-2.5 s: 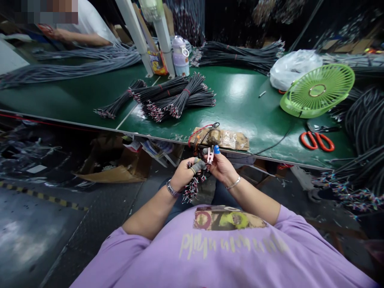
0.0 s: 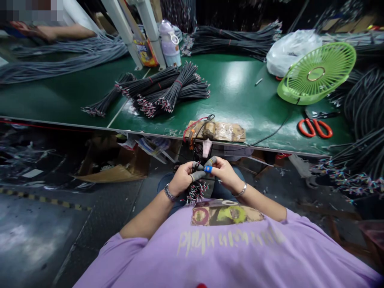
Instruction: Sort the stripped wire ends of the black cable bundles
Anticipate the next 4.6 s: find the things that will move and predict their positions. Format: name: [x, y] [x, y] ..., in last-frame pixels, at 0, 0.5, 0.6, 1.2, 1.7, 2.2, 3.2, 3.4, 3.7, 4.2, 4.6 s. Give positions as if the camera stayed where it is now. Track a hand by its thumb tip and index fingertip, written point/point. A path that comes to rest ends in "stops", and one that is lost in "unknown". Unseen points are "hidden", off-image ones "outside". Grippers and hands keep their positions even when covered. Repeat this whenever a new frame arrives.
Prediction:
black cable bundle with stripped ends: [194, 184] [194, 184] [193, 184] [192, 184] [194, 187] [189, 181] [195, 176] [195, 180] [193, 181] [190, 185] [194, 183]
left hand: [208, 175]/[204, 171] [206, 172]/[200, 172] [205, 172]/[200, 172] [203, 171]/[199, 172] [206, 177]/[202, 172] [199, 167]/[196, 167] [204, 164]/[200, 164] [206, 168]/[200, 168] [205, 172]/[199, 177] [205, 174]/[201, 171] [204, 172]/[199, 171]
right hand: [204, 169]/[208, 167] [209, 162]/[207, 164] [209, 163]/[207, 164] [210, 167]/[208, 166] [207, 170]/[207, 168] [213, 149]/[208, 157] [213, 141]/[206, 148] [214, 148]/[209, 155] [209, 162]/[207, 165] [203, 167]/[204, 165] [206, 169]/[204, 165]

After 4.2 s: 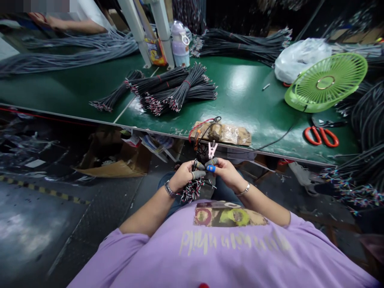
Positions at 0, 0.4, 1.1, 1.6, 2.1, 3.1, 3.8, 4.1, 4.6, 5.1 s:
black cable bundle with stripped ends: [193, 185] [197, 184] [196, 184] [193, 183] [193, 184] [194, 184] [196, 175] [197, 175] [196, 181] [198, 186]
left hand: [209, 175]/[204, 171] [207, 173]/[202, 172] [209, 173]/[203, 172] [208, 173]/[203, 174] [208, 173]/[203, 174] [207, 172]/[205, 170] [209, 163]/[206, 162] [210, 163]/[205, 163] [210, 174]/[206, 175] [211, 180]/[208, 172]
right hand: [207, 168]/[208, 166] [210, 171]/[208, 166] [214, 167]/[211, 167] [213, 167]/[211, 167] [213, 167]/[211, 167] [214, 153]/[211, 161] [217, 140]/[207, 148] [221, 140]/[208, 150] [212, 162]/[210, 164] [206, 171]/[206, 168]

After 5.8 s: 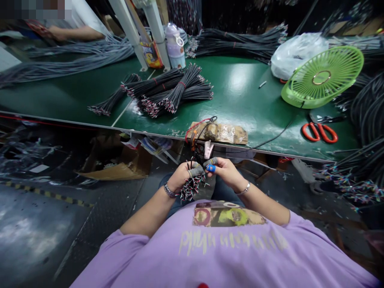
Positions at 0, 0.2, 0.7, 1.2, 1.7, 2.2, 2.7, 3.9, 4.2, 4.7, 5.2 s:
black cable bundle with stripped ends: [192, 182] [192, 184] [193, 182] [193, 175] [195, 175] [196, 187] [187, 183] [193, 178] [195, 184] [192, 185] [189, 189]
left hand: [206, 170]/[200, 173] [206, 172]/[201, 174] [202, 168]/[200, 167] [203, 162]/[200, 162] [206, 164]/[202, 163] [206, 176]/[201, 175] [201, 170]/[198, 169] [205, 166]/[202, 164] [206, 174]/[201, 172] [206, 177]/[201, 175] [206, 181]/[205, 178]
right hand: [207, 169]/[206, 166] [209, 170]/[208, 168] [213, 148]/[208, 155] [214, 140]/[205, 150] [217, 139]/[204, 149] [206, 168]/[210, 172] [215, 146]/[213, 155] [219, 144]/[208, 151] [216, 153]/[209, 164] [210, 159]/[209, 167] [206, 166]/[212, 168]

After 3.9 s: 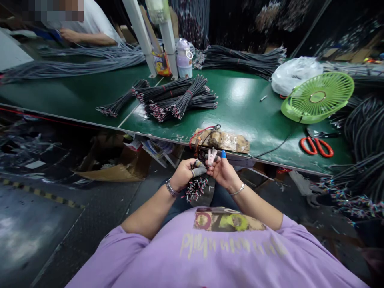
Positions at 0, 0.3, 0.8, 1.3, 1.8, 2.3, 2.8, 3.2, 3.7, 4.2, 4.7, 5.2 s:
black cable bundle with stripped ends: [196, 183] [197, 189] [193, 190] [190, 195] [190, 181] [193, 178] [193, 184] [195, 189] [196, 194] [198, 191] [195, 190] [191, 188]
left hand: [208, 172]/[204, 170] [208, 181]/[203, 178] [208, 183]/[202, 181] [208, 187]/[206, 184] [205, 170]/[203, 170] [208, 167]/[203, 169] [209, 174]/[204, 173] [209, 180]/[203, 179] [211, 187]/[212, 181] [210, 180]/[204, 176] [207, 177]/[203, 176] [206, 175]/[202, 178]
right hand: [221, 151]/[210, 158] [218, 160]/[211, 170] [213, 166]/[210, 173] [208, 172]/[214, 174] [216, 154]/[211, 162] [215, 147]/[207, 154] [219, 157]/[212, 166] [217, 165]/[211, 173] [206, 180]/[206, 174] [208, 176]/[209, 174] [214, 173]/[211, 173] [213, 173]/[209, 172]

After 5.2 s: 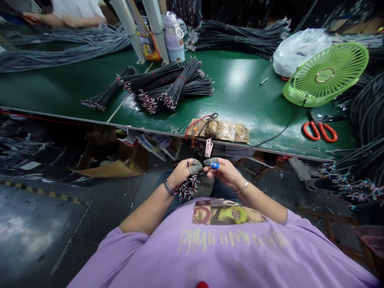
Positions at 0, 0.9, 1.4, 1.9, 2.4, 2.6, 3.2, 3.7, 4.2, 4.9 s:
black cable bundle with stripped ends: [190, 182] [190, 182] [194, 186] [189, 184] [188, 177] [189, 176] [191, 175] [192, 175] [195, 180] [197, 187]
left hand: [204, 167]/[200, 170] [204, 168]/[201, 169] [205, 174]/[204, 171] [205, 176]/[202, 174] [205, 162]/[202, 161] [206, 160]/[202, 160] [207, 161]/[203, 159] [208, 163]/[205, 161] [209, 169]/[206, 166] [207, 178]/[207, 177]
right hand: [211, 164]/[207, 164] [211, 166]/[208, 165] [207, 170]/[210, 171] [205, 167]/[208, 168] [213, 146]/[208, 154] [213, 144]/[208, 153] [213, 138]/[204, 145] [215, 137]/[205, 146] [213, 160]/[213, 169] [200, 172]/[203, 169]

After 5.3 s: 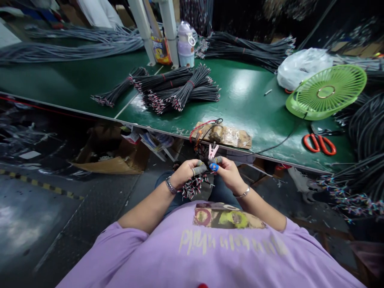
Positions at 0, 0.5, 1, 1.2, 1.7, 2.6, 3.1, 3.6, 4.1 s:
black cable bundle with stripped ends: [195, 182] [196, 184] [196, 179] [197, 179] [198, 179] [151, 187] [165, 195] [169, 192] [180, 187]
left hand: [208, 169]/[205, 171] [208, 175]/[205, 173] [204, 165]/[204, 164] [206, 165]/[205, 163] [208, 167]/[205, 165] [106, 159]/[124, 170] [127, 170]/[147, 172] [139, 170]/[153, 174] [143, 163]/[161, 161]
right hand: [210, 166]/[212, 166] [211, 170]/[209, 169] [217, 142]/[208, 151] [216, 141]/[208, 149] [224, 144]/[209, 152] [227, 168]/[222, 170] [203, 202]/[203, 183] [198, 200]/[192, 180] [192, 197]/[188, 193]

